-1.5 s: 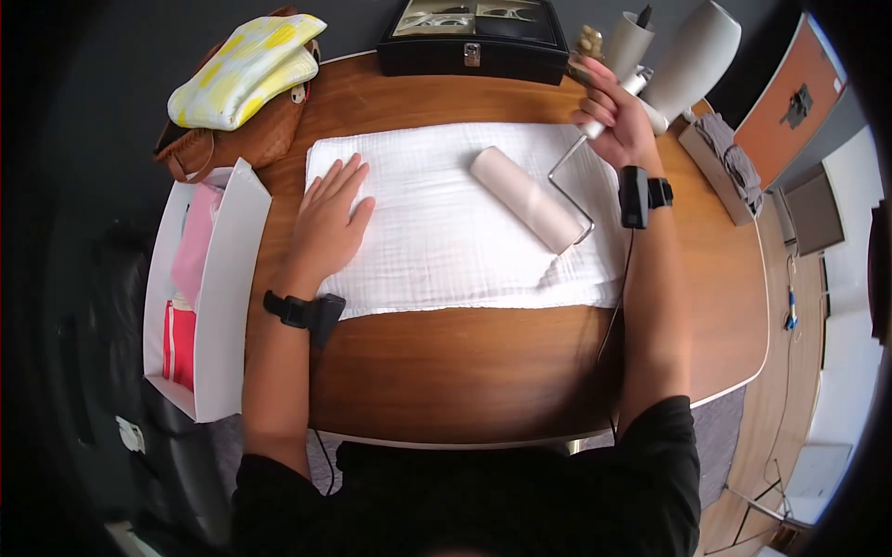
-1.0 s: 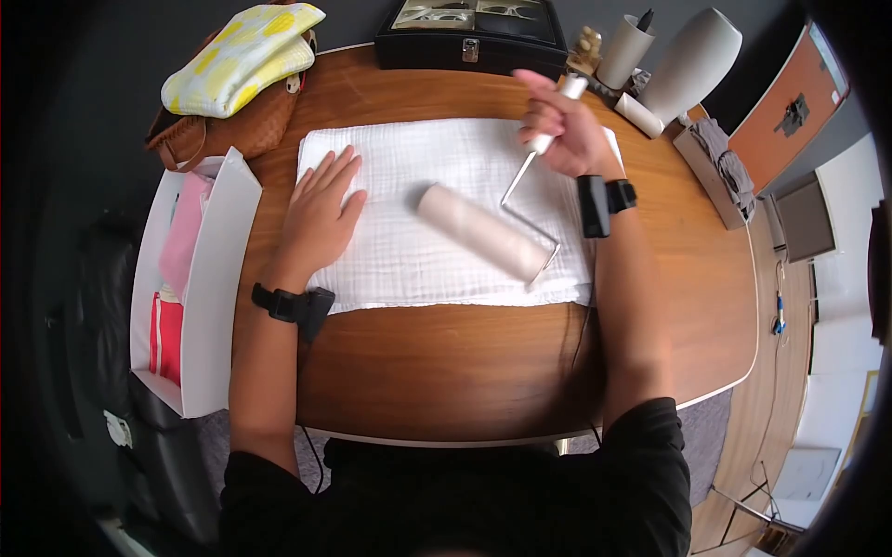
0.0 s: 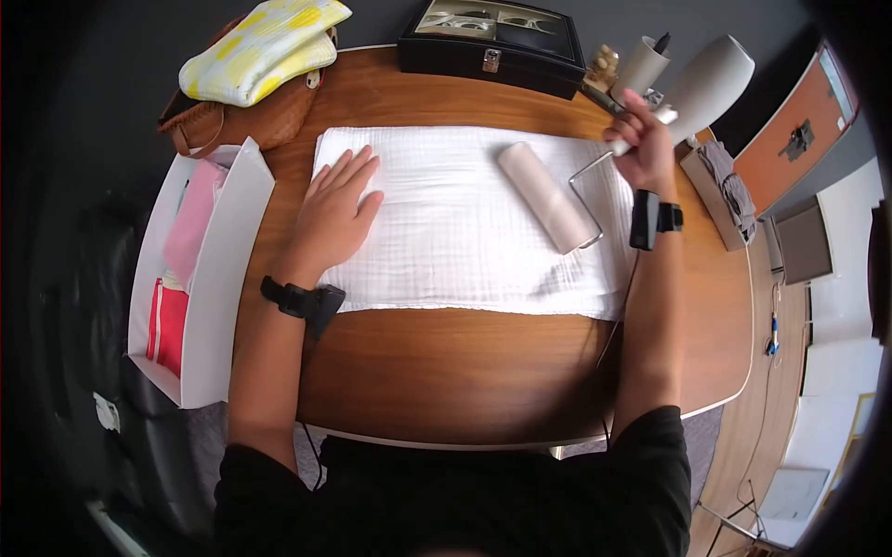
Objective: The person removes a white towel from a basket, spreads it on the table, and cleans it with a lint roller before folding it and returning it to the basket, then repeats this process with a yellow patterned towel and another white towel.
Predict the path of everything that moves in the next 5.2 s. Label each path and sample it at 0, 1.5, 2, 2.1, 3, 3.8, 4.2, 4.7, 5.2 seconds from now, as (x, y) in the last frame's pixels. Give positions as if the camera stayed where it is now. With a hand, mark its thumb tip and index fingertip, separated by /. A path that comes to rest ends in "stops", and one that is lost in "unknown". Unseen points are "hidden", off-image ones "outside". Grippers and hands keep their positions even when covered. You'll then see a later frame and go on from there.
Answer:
lint roller with white handle: (551, 198) (552, 233) (491, 263) (480, 266) (506, 252) (506, 227) (548, 108) (521, 196) (602, 174)
right hand: (627, 99)/(618, 90) (535, 139)/(517, 126) (480, 151)/(470, 150) (479, 152)/(468, 147) (488, 136)/(481, 129) (521, 92)/(513, 85) (542, 117)/(541, 93) (602, 73)/(600, 67) (629, 73)/(626, 68)

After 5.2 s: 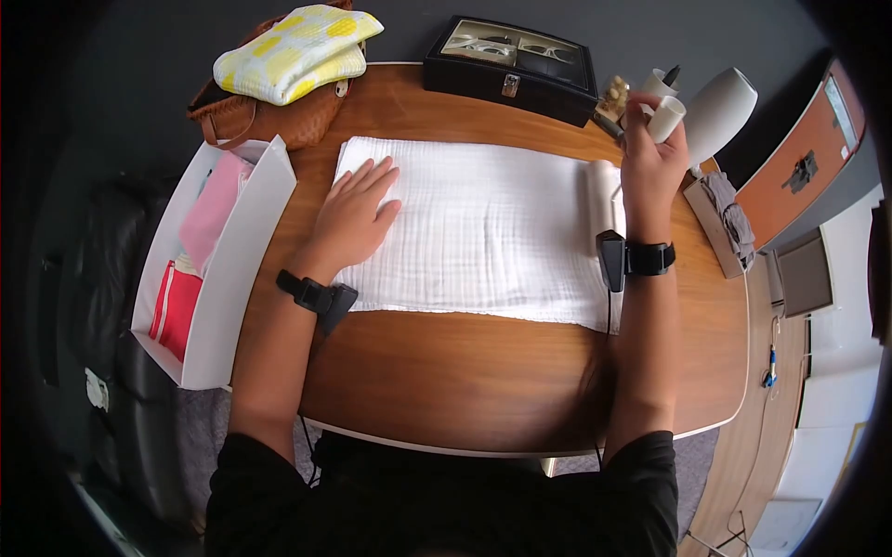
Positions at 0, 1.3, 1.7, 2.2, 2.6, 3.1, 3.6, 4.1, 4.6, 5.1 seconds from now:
lint roller with white handle: (606, 196) (482, 167) (440, 168) (481, 168) (446, 176) (518, 184) (483, 198) (482, 209) (537, 228) (489, 243)
left hand: (392, 204)/(392, 172) (388, 193)/(384, 158) (387, 189)/(374, 151) (381, 187)/(375, 156) (386, 192)/(381, 164) (385, 198)/(386, 172) (377, 199)/(387, 171) unknown
right hand: (636, 103)/(633, 99) (587, 114)/(584, 107) (561, 131)/(550, 128) (592, 136)/(581, 133) (566, 138)/(552, 140) (627, 143)/(613, 145) (598, 128)/(584, 136) (602, 134)/(589, 139) (606, 121)/(598, 139) (562, 124)/(556, 151)

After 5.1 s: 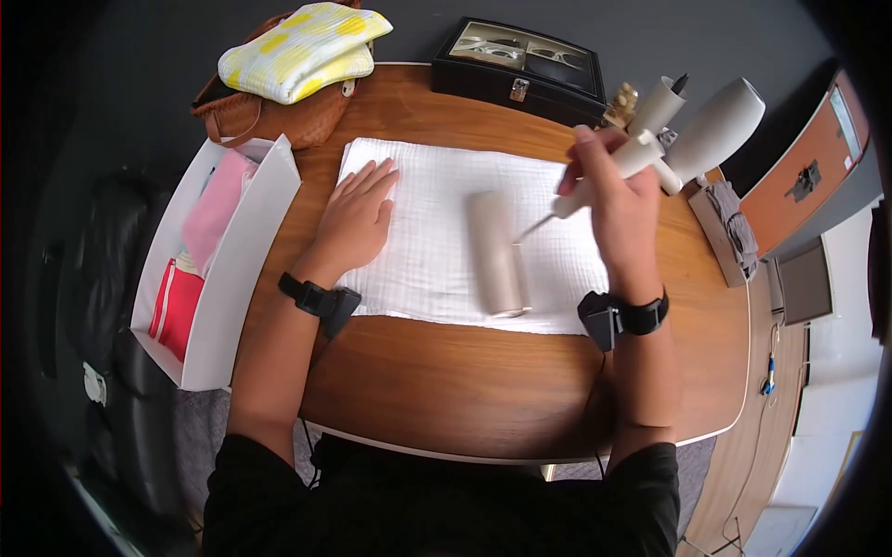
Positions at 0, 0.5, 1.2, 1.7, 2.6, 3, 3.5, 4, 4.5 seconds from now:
lint roller with white handle: (499, 252) (504, 255) (428, 276) (597, 243) (600, 240) (580, 253) (594, 240) (570, 260) (580, 244)
right hand: (576, 134)/(568, 160) (582, 138)/(571, 161) (520, 156)/(513, 185) (635, 141)/(632, 160) (631, 147)/(629, 165) (574, 179)/(573, 183) (624, 150)/(621, 166) (551, 196)/(554, 196) (624, 139)/(619, 156)

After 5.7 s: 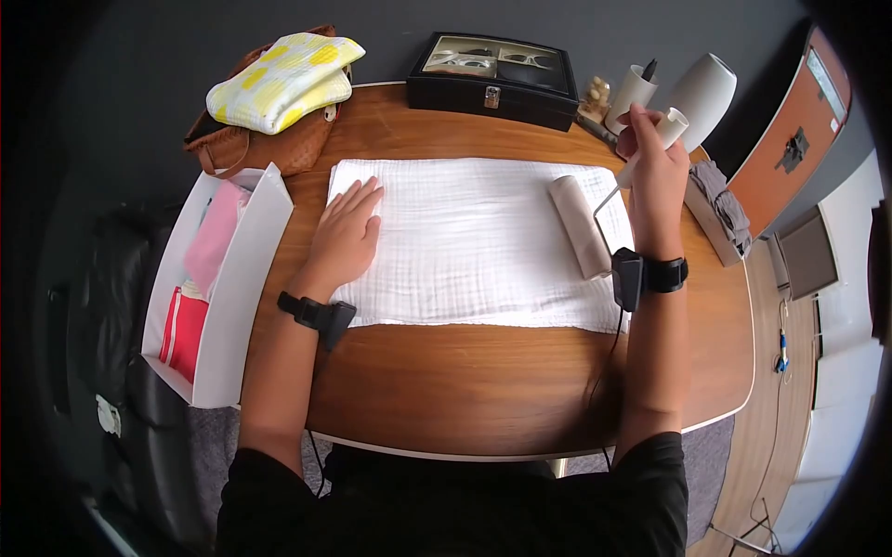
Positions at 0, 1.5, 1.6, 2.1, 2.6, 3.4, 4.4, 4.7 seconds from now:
lint roller with white handle: (581, 226) (533, 185) (556, 183) (520, 265) (522, 268) (482, 194) (487, 168) (500, 261)
right hand: (633, 106)/(622, 119) (504, 185)/(522, 183) (501, 182)/(521, 187) (550, 140)/(553, 167) (506, 212)/(531, 231) (491, 248)/(491, 249) (508, 261)/(515, 232) (508, 362)/(528, 323)

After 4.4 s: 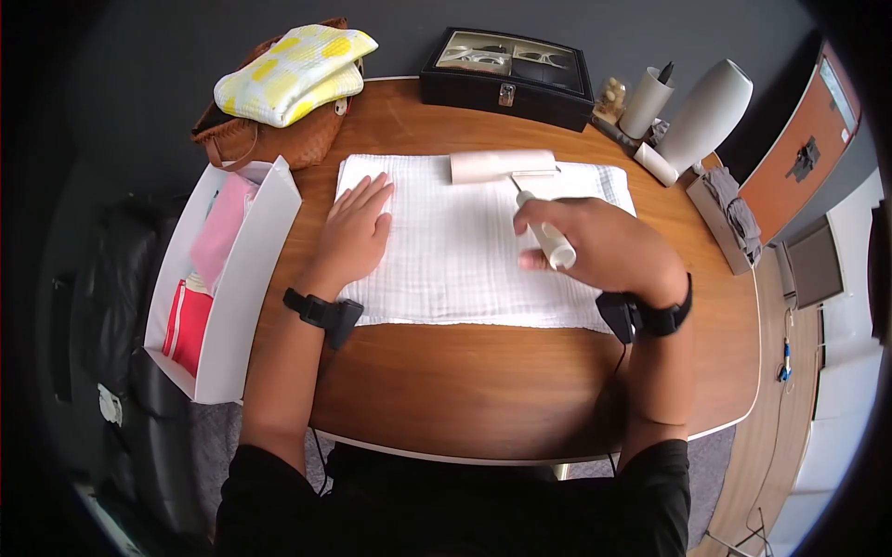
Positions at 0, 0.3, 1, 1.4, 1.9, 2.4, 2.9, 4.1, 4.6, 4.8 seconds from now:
lint roller with white handle: (503, 168) (515, 266) (528, 275) (543, 172) (563, 260) (601, 181) (553, 233) (376, 221) (363, 153) (397, 190)
white towel: (485, 241) (485, 241) (485, 241) (485, 241) (485, 241) (485, 241) (469, 240) (442, 241) (425, 231) (431, 235)
right hand: (522, 265)/(529, 236) (520, 371)/(541, 330) (542, 386)/(550, 357) (575, 268)/(562, 252) (579, 322)/(582, 321) (578, 250)/(593, 242) (560, 308)/(549, 293) (456, 333)/(432, 320) (427, 251)/(423, 224) (526, 182)/(512, 184)

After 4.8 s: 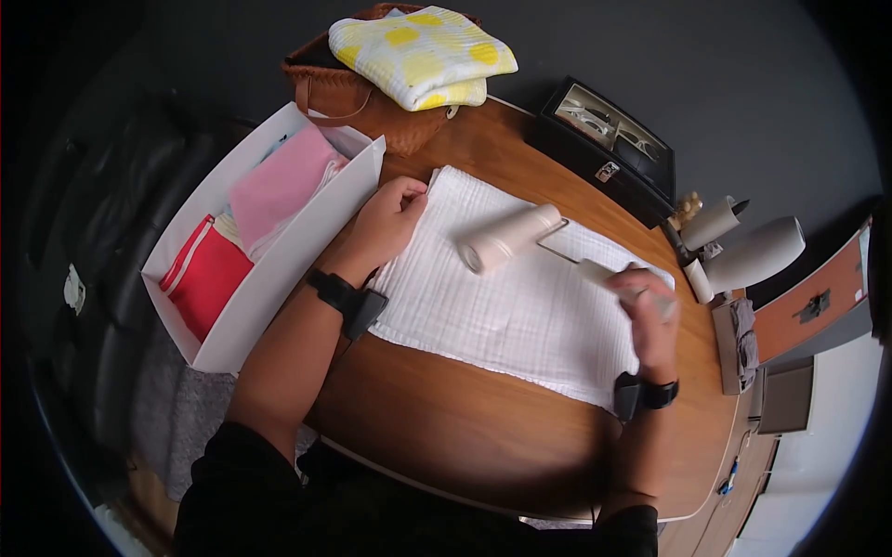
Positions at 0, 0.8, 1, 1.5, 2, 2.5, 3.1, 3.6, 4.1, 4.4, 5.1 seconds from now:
lint roller with white handle: (513, 238) (443, 287) (542, 301) (620, 321) (528, 295) (672, 336) (624, 321) (647, 347) (652, 348) (659, 353) (662, 343)
white towel: (519, 290) (524, 296) (518, 294) (557, 301) (565, 308) (573, 308) (603, 334) (697, 368) (621, 319) (650, 347) (585, 287)
left hand: (424, 198)/(422, 191) (434, 208)/(426, 199) (436, 209)/(426, 197) (449, 232)/(433, 207) (442, 218)/(438, 189) (445, 222)/(433, 192) (428, 238)/(421, 172) (592, 215)/(597, 149) (655, 362)/(665, 313) (635, 349)/(642, 307) (587, 342)/(562, 283)
right hand: (638, 289)/(618, 280) (598, 258)/(575, 271) (679, 270)/(665, 268) (725, 277)/(708, 287) (653, 267)/(630, 270) (751, 293)/(736, 304) (715, 334)/(708, 333) (730, 356)/(725, 355) (731, 356)/(726, 356) (738, 362)/(735, 364) (746, 362)/(731, 362)

